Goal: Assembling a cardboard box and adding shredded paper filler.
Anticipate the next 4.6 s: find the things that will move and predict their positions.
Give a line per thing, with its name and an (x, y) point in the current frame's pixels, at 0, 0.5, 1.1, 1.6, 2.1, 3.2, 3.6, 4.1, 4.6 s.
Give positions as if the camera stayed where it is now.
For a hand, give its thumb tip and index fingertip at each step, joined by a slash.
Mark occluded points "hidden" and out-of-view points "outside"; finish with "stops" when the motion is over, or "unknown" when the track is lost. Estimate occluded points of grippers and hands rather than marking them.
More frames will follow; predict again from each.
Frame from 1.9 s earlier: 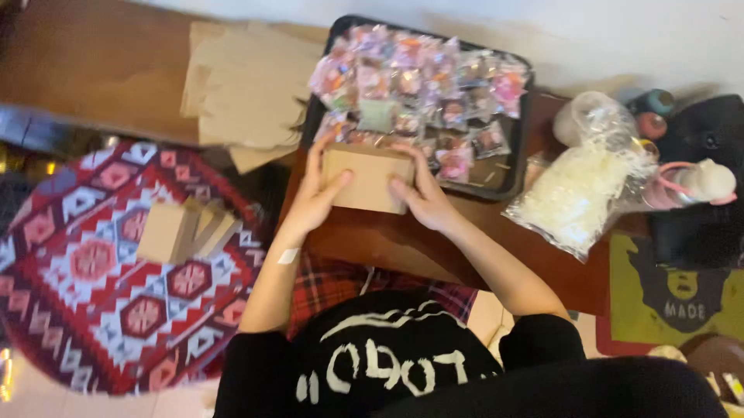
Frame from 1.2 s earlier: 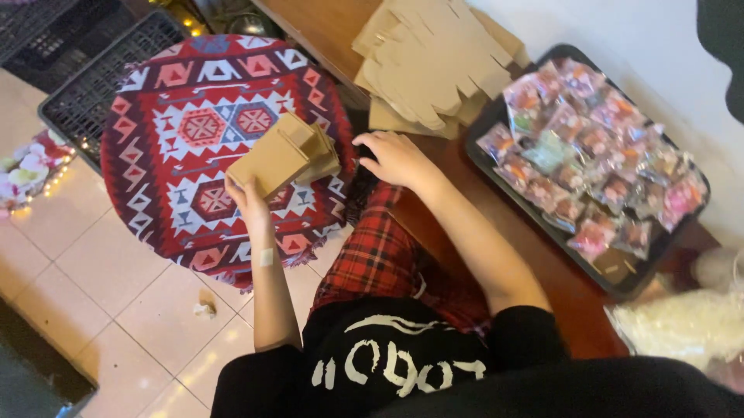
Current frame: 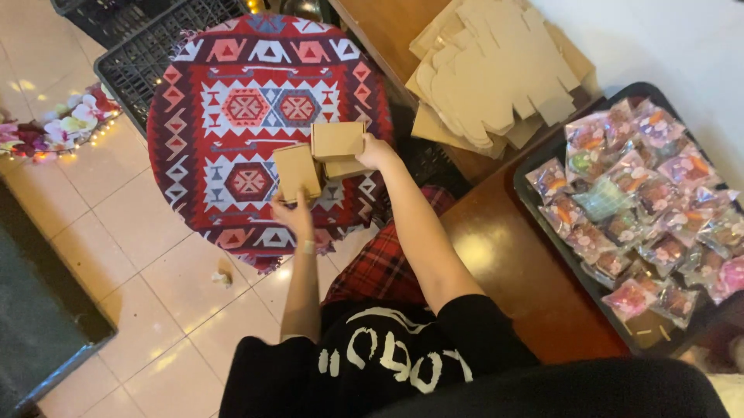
small folded cardboard box: (296, 172) (296, 146) (276, 151) stops
small folded cardboard box: (337, 139) (351, 125) stops
flat die-cut cardboard box blank: (498, 64) (498, 64) (498, 64) (498, 64) (511, 61) (585, 40) outside (716, 174) (696, 244)
left hand: (300, 186)/(285, 188) (323, 148)/(298, 124) (333, 135)/(328, 132) (454, 106)/(450, 85) (450, 82)/(430, 67) (458, 5)/outside (685, 36)/(689, 7) (664, 39)/(665, 18) (711, 101)/(710, 84)
right hand: (356, 157)/(364, 135) (364, 171)/(366, 144) (375, 168)/(374, 158) (482, 106)/(501, 97) (485, 111)/(540, 108) (686, 150)/(735, 134) outside outside outside

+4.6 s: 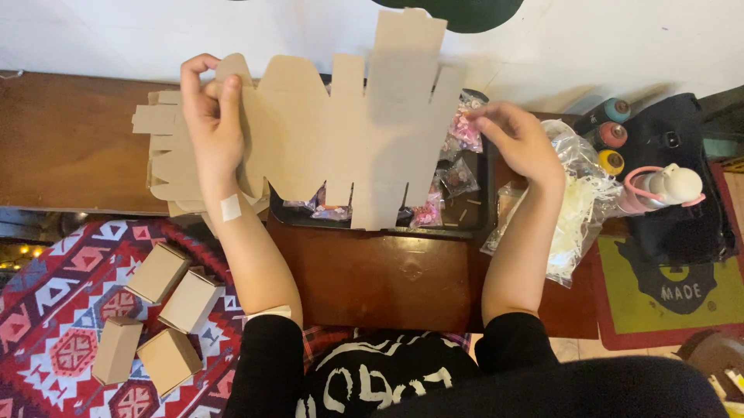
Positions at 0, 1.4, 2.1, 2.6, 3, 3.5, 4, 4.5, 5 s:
flat die-cut cardboard box blank: (355, 134) (388, 161) (393, 163) (399, 171) (393, 166) (393, 168) (374, 152) (351, 120) (352, 118)
left hand: (233, 76)/(221, 71) (402, 140)/(356, 68) (405, 141)/(370, 74) (412, 155)/(390, 99) (404, 147)/(386, 96) (407, 150)/(390, 107) (386, 127)/(364, 104) (337, 89)/(305, 78) (325, 83)/(294, 85)
right hand: (475, 130)/(471, 121) (440, 148)/(431, 135) (491, 117)/(449, 105) (473, 111)/(435, 96) (457, 125)/(432, 114) (445, 131)/(431, 123) (462, 155)/(454, 126) (455, 134)/(447, 124) (404, 137)/(439, 88)

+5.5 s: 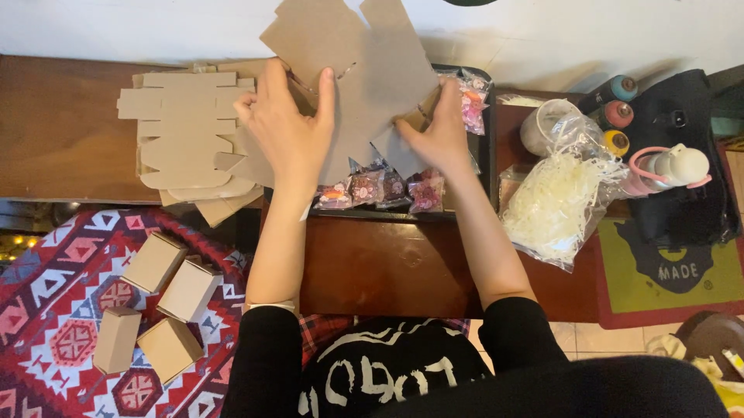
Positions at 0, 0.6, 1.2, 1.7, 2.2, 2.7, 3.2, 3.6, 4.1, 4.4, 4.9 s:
flat die-cut cardboard box blank: (351, 107) (342, 114) (347, 120) (345, 124) (365, 136) (365, 172) (361, 134) (367, 135) (369, 153) (367, 157) (359, 128)
left hand: (328, 74)/(294, 70) (302, 61)/(269, 69) (317, 68)/(285, 77) (317, 77)/(287, 76) (322, 91)/(315, 77) (349, 119)/(339, 99) (316, 84)/(299, 73) (323, 83)/(304, 68) (359, 83)/(372, 69) (354, 100)/(370, 75) (361, 80)/(300, 38)
right hand: (399, 124)/(430, 82) (441, 94)/(425, 94) (417, 137)/(414, 127) (438, 151)/(434, 131) (491, 72)/(465, 68) (432, 114)/(437, 103) (452, 122)/(450, 102) (462, 112)/(461, 99) (437, 106)/(433, 82) (437, 104)/(432, 80) (444, 94)/(443, 70)

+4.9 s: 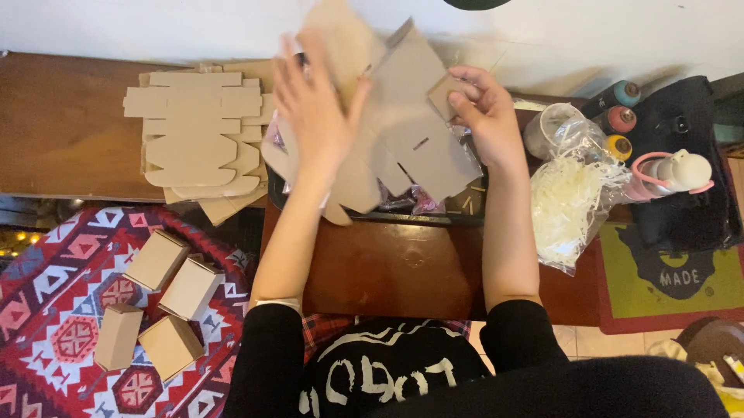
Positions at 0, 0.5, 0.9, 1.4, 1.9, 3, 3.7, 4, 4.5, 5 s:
flat die-cut cardboard box blank: (366, 128) (364, 130) (373, 139) (367, 138) (368, 141) (373, 147) (383, 160) (386, 169) (377, 167) (377, 162)
left hand: (369, 80)/(309, 37) (365, 95)/(328, 70) (377, 101)/(344, 72) (371, 95)/(329, 70) (366, 99)/(331, 80) (383, 109)/(345, 83) (394, 121)/(378, 109) (399, 126)/(392, 122) (376, 118)/(379, 109) (390, 116)/(382, 109)
right hand: (450, 96)/(450, 71) (430, 114)/(423, 99) (448, 121)/(427, 112) (423, 106)/(421, 80) (438, 124)/(408, 92) (439, 100)/(440, 68) (425, 116)/(433, 89) (430, 115)/(435, 93) (415, 138)/(419, 97) (410, 123)/(422, 92)

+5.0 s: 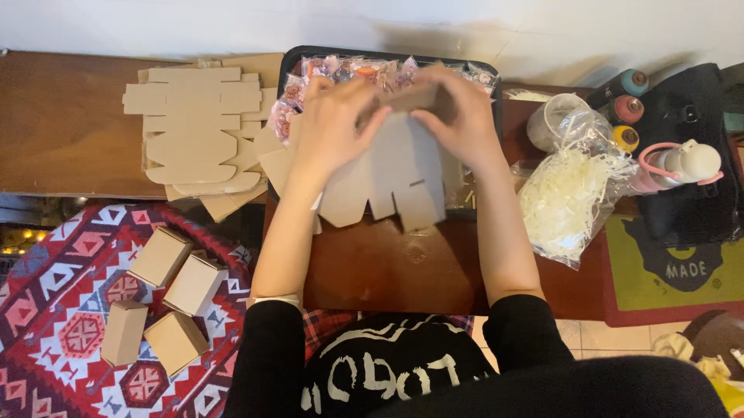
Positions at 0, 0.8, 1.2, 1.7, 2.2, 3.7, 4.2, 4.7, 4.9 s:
flat die-cut cardboard box blank: (374, 157) (382, 117) (399, 130) (402, 135) (420, 144) (381, 112) (374, 114) (381, 100) (389, 86)
left hand: (387, 109)/(378, 102) (325, 69)/(307, 84) (364, 106)/(354, 104) (386, 116)/(361, 109) (403, 125)/(383, 121) (350, 77)/(308, 30) (322, 87)/(283, 32) (247, 54)/(251, 26) (266, 55)/(277, 42)
right hand: (408, 116)/(420, 84) (518, 54)/(452, 50) (492, 58)/(452, 64) (436, 92)/(443, 64) (414, 101)/(446, 71) (441, 94)/(482, 28) (485, 69)/(478, 55) (496, 64)/(466, 53) (443, 94)/(432, 85)

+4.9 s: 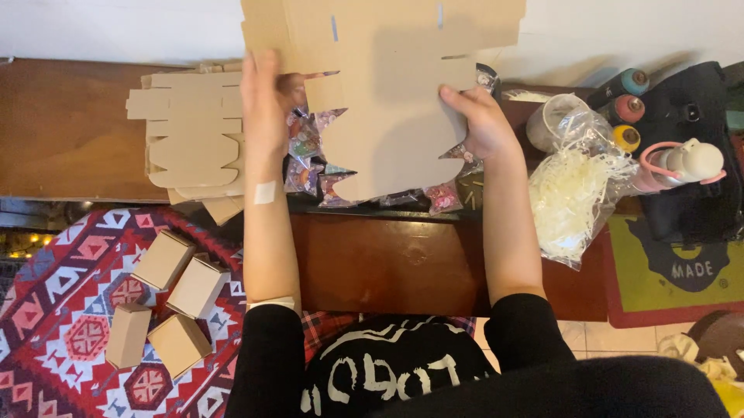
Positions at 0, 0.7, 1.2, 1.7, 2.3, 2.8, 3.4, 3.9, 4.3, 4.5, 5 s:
flat die-cut cardboard box blank: (389, 87) (395, 94) (392, 97) (388, 74) (398, 57) (405, 62) (399, 54) (417, 52) (379, 44) (359, 37) (370, 43)
left hand: (268, 57)/(279, 45) (369, 109)/(327, 55) (369, 141)/(341, 130) (351, 137)/(337, 129) (377, 110)/(348, 60) (386, 118)/(376, 92) (399, 120)/(367, 96) (371, 166)/(391, 128) (363, 144)/(366, 126) (363, 140)/(356, 132) (362, 143)/(365, 110)
right hand: (444, 94)/(433, 86) (433, 117)/(447, 79) (434, 120)/(430, 108) (439, 102)/(441, 79) (437, 100)/(439, 101) (436, 101)/(434, 86) (425, 98)/(437, 82) (443, 91)/(446, 72) (462, 115)/(448, 85) (431, 119)/(425, 113) (430, 125)/(415, 108)

